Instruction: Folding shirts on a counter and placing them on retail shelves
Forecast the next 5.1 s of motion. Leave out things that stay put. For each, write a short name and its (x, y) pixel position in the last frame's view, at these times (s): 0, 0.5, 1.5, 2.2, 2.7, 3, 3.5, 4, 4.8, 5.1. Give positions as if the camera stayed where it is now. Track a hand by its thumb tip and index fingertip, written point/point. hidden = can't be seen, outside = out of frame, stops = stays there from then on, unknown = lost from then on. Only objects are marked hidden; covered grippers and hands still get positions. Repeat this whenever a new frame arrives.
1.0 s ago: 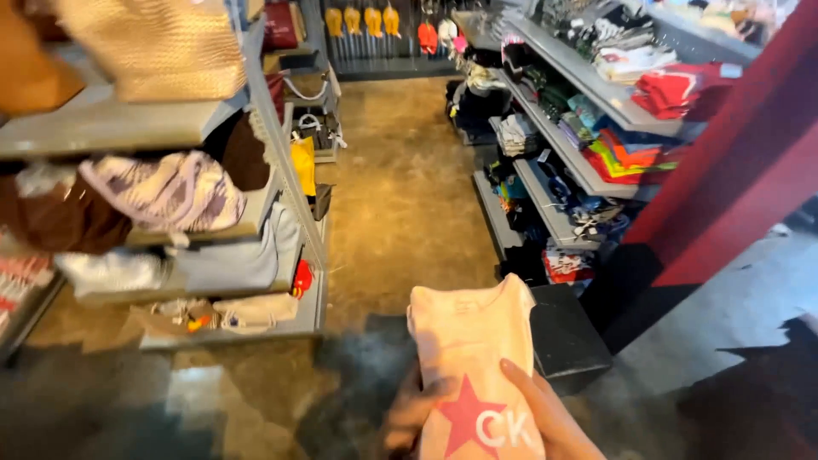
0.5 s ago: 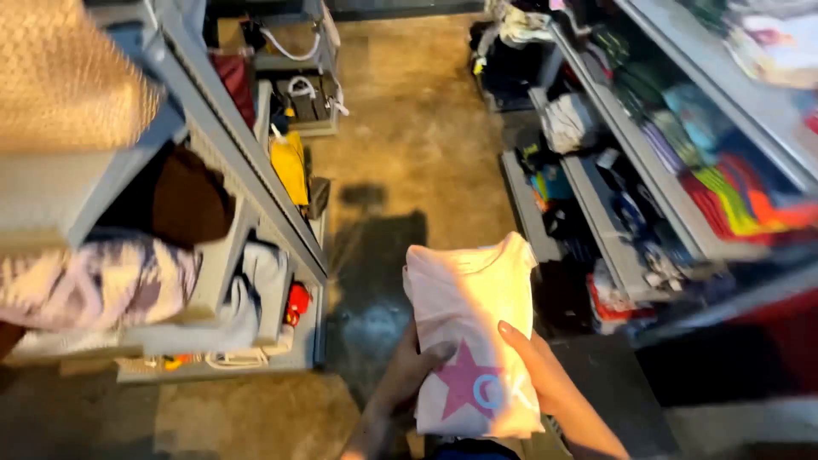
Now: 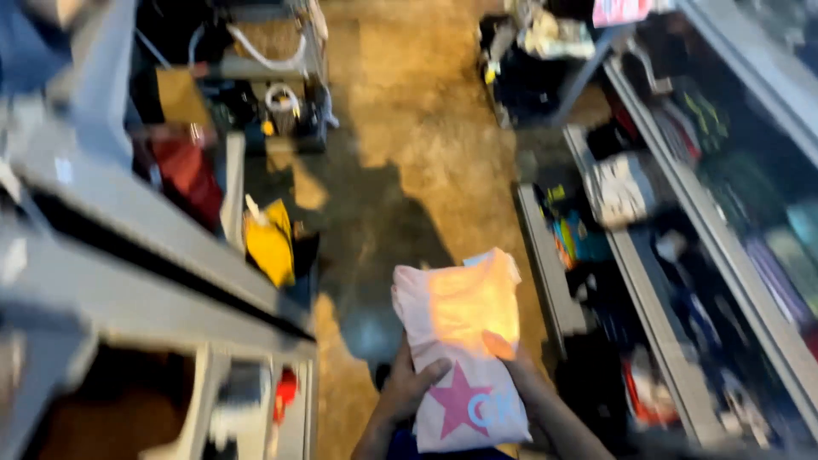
stack of folded pink CK star shirts: (463, 354) (462, 129) outside outside outside outside outside outside outside outside
left hand: (444, 362)/(429, 324) (448, 116)/(439, 104) outside outside outside outside outside outside outside outside
right hand: (482, 337)/(466, 336) (481, 123)/(476, 126) outside outside outside outside outside outside outside outside

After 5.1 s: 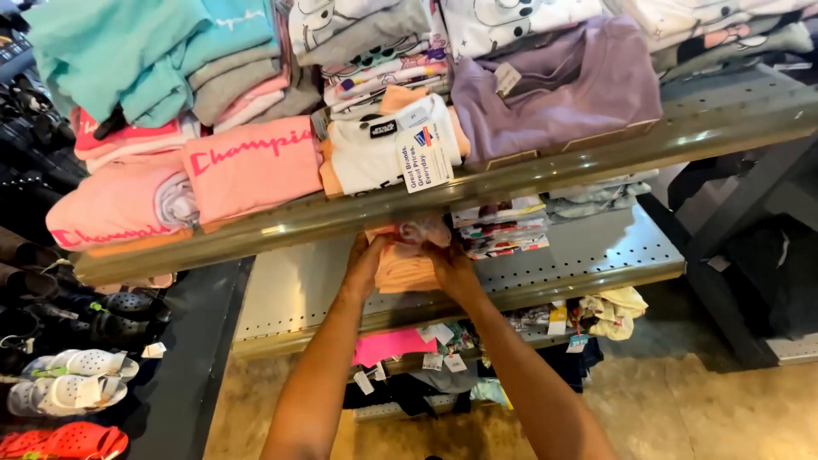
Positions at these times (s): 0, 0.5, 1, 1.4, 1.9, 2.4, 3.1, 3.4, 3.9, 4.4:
left hand: (392, 235)/(385, 228) (393, 241)/(376, 222) (443, 321)/(403, 284) outside outside outside unknown
right hand: (427, 255)/(434, 242) (404, 259)/(420, 224) (512, 362)/(550, 317) outside outside unknown

